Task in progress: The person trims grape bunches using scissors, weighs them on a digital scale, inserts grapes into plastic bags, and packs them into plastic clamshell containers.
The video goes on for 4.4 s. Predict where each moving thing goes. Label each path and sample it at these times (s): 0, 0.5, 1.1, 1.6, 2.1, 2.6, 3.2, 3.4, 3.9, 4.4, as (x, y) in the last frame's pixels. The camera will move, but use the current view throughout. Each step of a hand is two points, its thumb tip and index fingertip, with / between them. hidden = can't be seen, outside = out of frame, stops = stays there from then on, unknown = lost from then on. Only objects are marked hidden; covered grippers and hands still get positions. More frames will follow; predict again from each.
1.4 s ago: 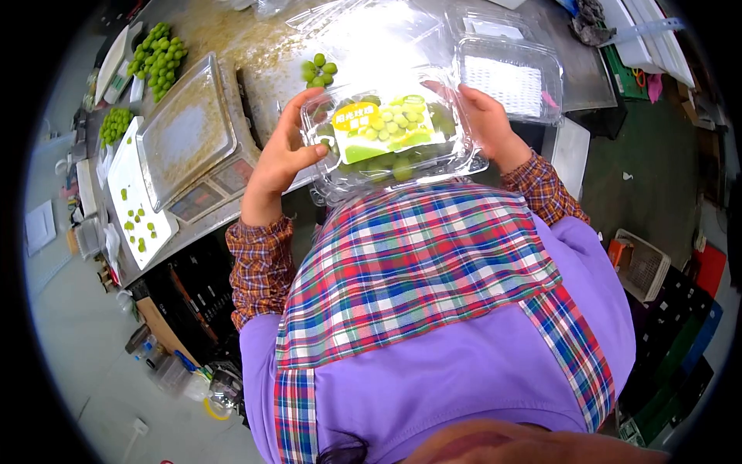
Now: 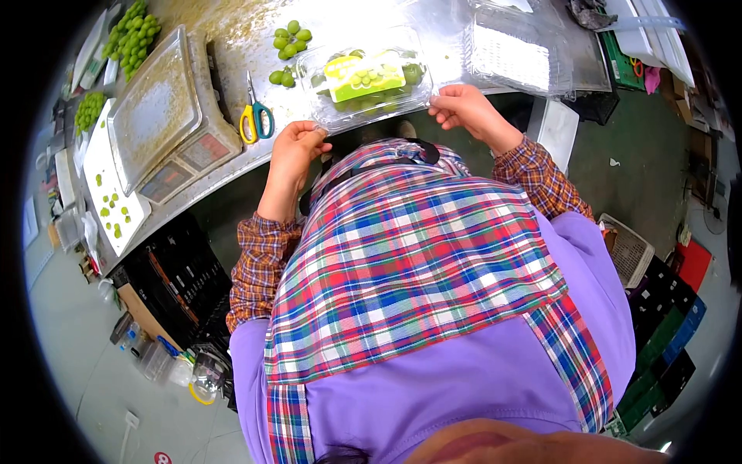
clear clamshell of green grapes: (365, 79) (365, 79) (365, 82) (365, 76) (367, 72) (554, 21) (582, 44) (596, 51) stops
clear clamshell with white foam net: (514, 52) (514, 52) (514, 52) (514, 52) (514, 52) (514, 52) (514, 52) (514, 52) (480, 33) (395, 6)
left hand: (321, 130)/(318, 128) (318, 128)/(322, 131) (319, 128)/(321, 133) (290, 108)/(304, 110) (320, 90)/(318, 78) outside (458, 87)/(457, 82) (477, 73)/(474, 67) (461, 53)/(467, 51) (287, 19)/outside
right hand: (432, 100)/(433, 107) (429, 103)/(434, 110) (428, 104)/(429, 113) (443, 77)/(439, 68) (420, 62)/(416, 51) (601, 79)/(581, 56) (599, 70)/(599, 74) (586, 77)/(599, 78) (542, 70)/(545, 58) (498, 41)/outside

